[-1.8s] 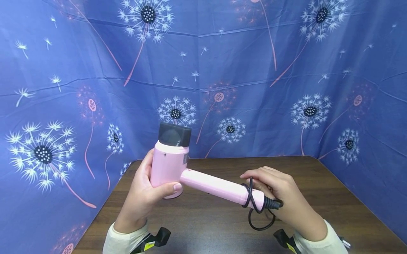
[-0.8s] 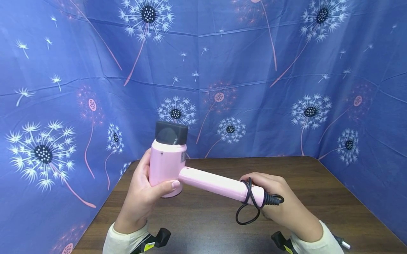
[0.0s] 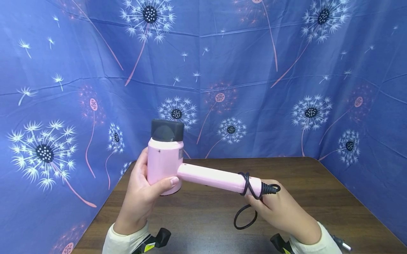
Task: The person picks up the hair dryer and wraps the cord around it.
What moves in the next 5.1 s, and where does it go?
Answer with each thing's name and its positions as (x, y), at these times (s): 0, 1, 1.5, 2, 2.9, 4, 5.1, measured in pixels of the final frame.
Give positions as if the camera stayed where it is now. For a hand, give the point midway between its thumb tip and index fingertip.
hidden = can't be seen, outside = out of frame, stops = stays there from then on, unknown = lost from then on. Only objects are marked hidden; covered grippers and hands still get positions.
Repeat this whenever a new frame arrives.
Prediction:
pink hair dryer with black cord: (178, 169) (172, 164) (169, 160) (171, 160) (173, 160) (183, 165) (187, 171)
left hand: (173, 161) (167, 157) (163, 155) (165, 155) (166, 154) (176, 158) (181, 162)
right hand: (248, 194) (249, 203) (244, 208) (247, 213) (255, 210) (261, 200) (262, 190)

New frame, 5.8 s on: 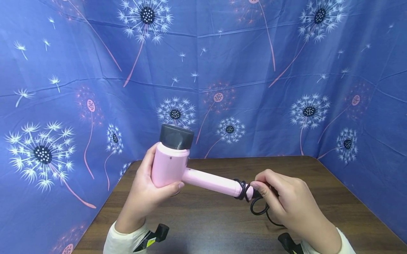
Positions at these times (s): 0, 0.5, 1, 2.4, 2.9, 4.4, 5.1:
pink hair dryer with black cord: (182, 173) (181, 174) (180, 175) (181, 186) (183, 185) (191, 175) (194, 175)
left hand: (177, 165) (175, 166) (176, 166) (179, 175) (181, 174) (186, 167) (189, 166)
right hand: (259, 187) (257, 190) (256, 192) (254, 208) (254, 196) (244, 192) (251, 201)

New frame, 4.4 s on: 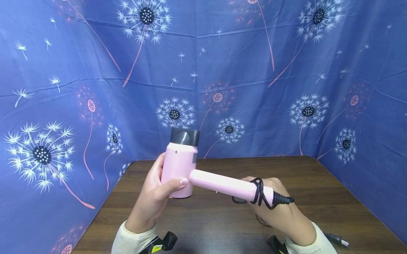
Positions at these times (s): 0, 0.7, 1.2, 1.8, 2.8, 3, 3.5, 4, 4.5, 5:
pink hair dryer with black cord: (190, 175) (193, 175) (191, 173) (186, 168) (179, 163) (178, 163) (177, 162) (177, 162) stops
left hand: (186, 167) (188, 166) (185, 163) (180, 161) (171, 157) (170, 157) (169, 156) (169, 156) (170, 156) (174, 159)
right hand: (244, 192) (250, 201) (248, 193) (239, 196) (235, 199) (235, 201) (240, 206) (241, 207) (246, 207) (246, 201)

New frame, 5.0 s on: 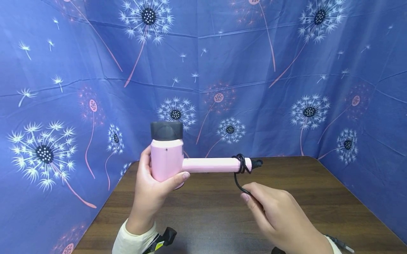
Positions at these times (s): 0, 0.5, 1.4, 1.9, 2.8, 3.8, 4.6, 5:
pink hair dryer with black cord: (181, 164) (182, 165) (186, 171) (187, 172) (188, 174) (188, 176) stops
left hand: (175, 159) (176, 159) (183, 164) (183, 164) (186, 167) (186, 168) stops
right hand: (247, 200) (249, 196) (252, 188) (252, 187) (254, 182) (253, 181) (254, 182) (254, 186)

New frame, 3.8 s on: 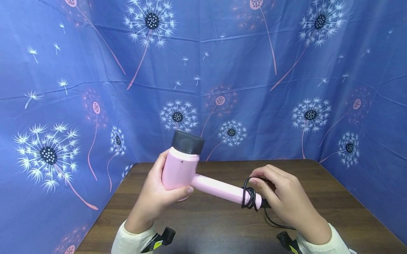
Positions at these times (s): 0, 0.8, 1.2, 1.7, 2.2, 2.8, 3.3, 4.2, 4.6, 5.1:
pink hair dryer with black cord: (190, 178) (190, 179) (189, 180) (188, 180) (187, 179) (185, 175) (185, 174) (182, 170) (178, 167) (177, 165)
left hand: (188, 170) (188, 171) (186, 171) (185, 171) (185, 170) (182, 167) (181, 165) (178, 163) (173, 161) (171, 160)
right hand: (255, 183) (256, 184) (256, 187) (256, 189) (253, 189) (249, 192) (250, 193) (247, 193) (242, 196) (243, 205)

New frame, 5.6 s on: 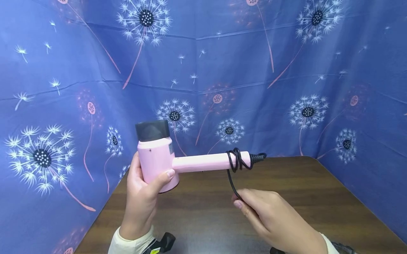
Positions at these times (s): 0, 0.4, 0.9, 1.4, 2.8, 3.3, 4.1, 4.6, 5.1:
pink hair dryer with black cord: (172, 164) (173, 165) (175, 166) (177, 167) (185, 172) (186, 175) (188, 180) (188, 181) (189, 183)
left hand: (166, 159) (167, 160) (168, 160) (170, 161) (178, 165) (180, 167) (184, 171) (185, 172) (186, 174)
right hand: (241, 208) (245, 209) (247, 206) (249, 207) (260, 192) stops

